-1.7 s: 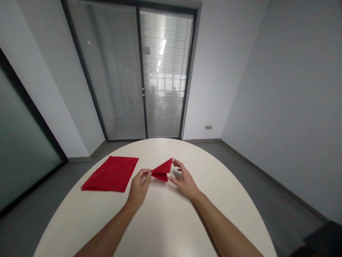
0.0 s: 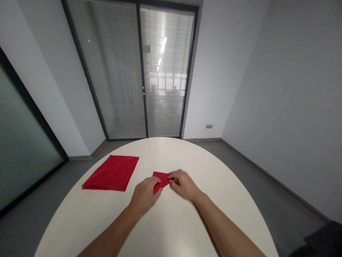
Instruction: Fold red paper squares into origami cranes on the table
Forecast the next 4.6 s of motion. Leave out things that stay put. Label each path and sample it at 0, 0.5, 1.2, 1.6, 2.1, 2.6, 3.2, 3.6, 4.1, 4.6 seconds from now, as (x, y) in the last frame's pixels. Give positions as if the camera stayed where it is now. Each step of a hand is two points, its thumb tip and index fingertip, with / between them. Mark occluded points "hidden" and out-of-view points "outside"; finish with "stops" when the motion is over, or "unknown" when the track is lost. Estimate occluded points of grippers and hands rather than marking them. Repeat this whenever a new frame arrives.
left hand: (160, 187)/(161, 183) (157, 185)/(160, 184) (155, 181)/(157, 182) (153, 179)/(157, 175) (152, 176)/(154, 169) (147, 179)/(152, 172) (157, 185)/(160, 178) (159, 188)/(163, 177) stops
right hand: (172, 181)/(166, 180) (170, 181)/(167, 180) (169, 180)/(168, 172) (171, 176)/(171, 163) (169, 179)/(166, 165) (167, 185)/(158, 179) (165, 185)/(161, 181) (166, 187)/(162, 174) (161, 189)/(164, 173) (164, 186)/(164, 172)

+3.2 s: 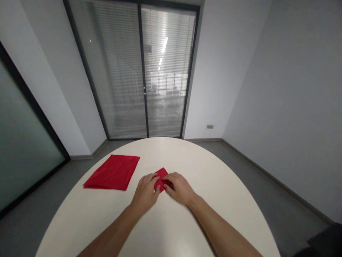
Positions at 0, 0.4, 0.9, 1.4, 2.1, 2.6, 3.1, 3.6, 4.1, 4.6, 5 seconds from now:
right hand: (166, 185)/(162, 181) (167, 187)/(163, 174) (162, 189)/(165, 172) (165, 186)/(165, 172) (167, 187)/(169, 171) (168, 188)/(166, 177) (168, 183)/(168, 183) (169, 179)/(170, 183) (170, 177)/(168, 178) stops

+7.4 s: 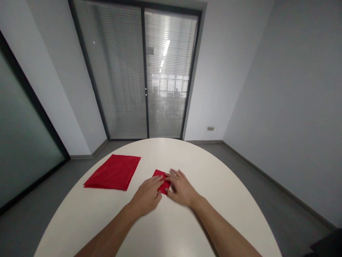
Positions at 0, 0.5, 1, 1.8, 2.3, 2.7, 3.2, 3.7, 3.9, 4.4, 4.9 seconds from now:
left hand: (158, 192)/(166, 181) (162, 188)/(164, 180) (161, 188)/(163, 181) (158, 181)/(161, 179) (156, 181)/(159, 179) (156, 181)/(159, 180) (154, 181)/(159, 179) (156, 182)/(162, 178) (160, 186)/(164, 179) (158, 184)/(158, 176) (160, 188)/(160, 177)
right hand: (168, 191)/(163, 179) (167, 190)/(164, 186) (170, 187)/(164, 182) (168, 180)/(167, 185) (169, 181)/(167, 183) (170, 180)/(166, 181) (166, 186)/(160, 185) (166, 186)/(162, 183) (167, 186)/(165, 183) (168, 187)/(161, 187) (168, 187)/(161, 186)

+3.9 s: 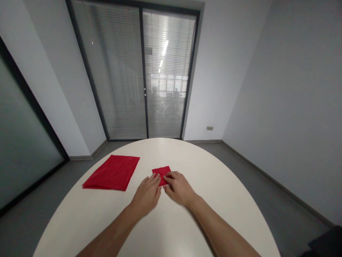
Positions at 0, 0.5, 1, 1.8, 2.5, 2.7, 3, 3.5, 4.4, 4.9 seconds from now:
folded red origami paper: (162, 176) (161, 179) (161, 180) (163, 181) (163, 181) stops
left hand: (159, 186)/(163, 179) (157, 184)/(157, 176) (160, 188)/(159, 177) (161, 192)/(163, 178) (163, 190)/(165, 178) (164, 191)/(165, 178) (163, 192)/(165, 179) (164, 192)/(165, 178) (160, 186)/(162, 177) (158, 186)/(161, 180)
right hand: (166, 186)/(164, 183) (167, 187)/(160, 187) (167, 187)/(160, 186) (167, 188)/(160, 179) (168, 183)/(162, 177) (168, 183)/(163, 178) (172, 178)/(168, 176) (170, 180)/(165, 179) (167, 187)/(163, 180) (167, 186)/(162, 179)

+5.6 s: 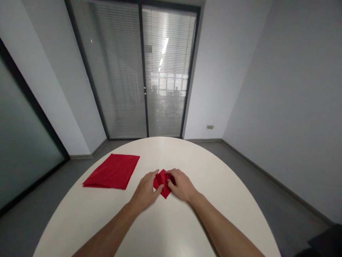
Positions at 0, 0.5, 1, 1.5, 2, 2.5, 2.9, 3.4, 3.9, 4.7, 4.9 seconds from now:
folded red origami paper: (164, 183) (165, 184) (164, 185) (163, 186) (164, 186) (163, 188) (163, 190) (167, 188) stops
left hand: (161, 184)/(160, 171) (157, 182)/(159, 179) (155, 182)/(158, 180) (155, 177)/(155, 178) (155, 179)/(154, 182) (156, 179)/(156, 182) (155, 181)/(157, 180) (160, 180)/(161, 178) (159, 180)/(158, 179) (155, 179)/(156, 178) (156, 178)/(155, 179)
right hand: (170, 181)/(166, 175) (173, 178)/(170, 177) (172, 177)/(171, 176) (171, 180)/(168, 177) (170, 177)/(171, 178) (167, 179)/(170, 181) (167, 179)/(169, 181) (169, 176)/(169, 176) (171, 173)/(171, 172) (171, 175)/(169, 165) (171, 173)/(169, 167)

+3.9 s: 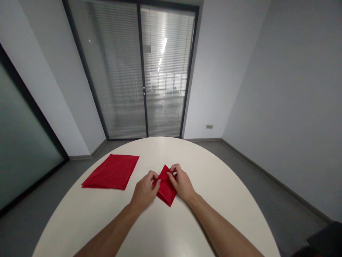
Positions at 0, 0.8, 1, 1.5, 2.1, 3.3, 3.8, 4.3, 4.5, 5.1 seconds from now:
folded red origami paper: (167, 186) (166, 187) (166, 186) (167, 184) (166, 185) (160, 185) (160, 183) (161, 180) stops
left hand: (158, 180)/(157, 179) (154, 179)/(155, 178) (156, 178)/(154, 179) (158, 178)/(161, 177) (157, 179)/(158, 177) (151, 178)/(149, 164) (156, 182)/(159, 177) (156, 183)/(161, 177) (156, 183)/(160, 175) (156, 183)/(158, 174)
right hand: (170, 173)/(170, 172) (170, 175)/(168, 165) (171, 173)/(168, 166) (171, 169)/(171, 166) (170, 170)/(170, 166) (164, 185)/(161, 176) (162, 187)/(158, 180) (162, 192)/(157, 178) (162, 194)/(157, 179) (161, 193)/(159, 176)

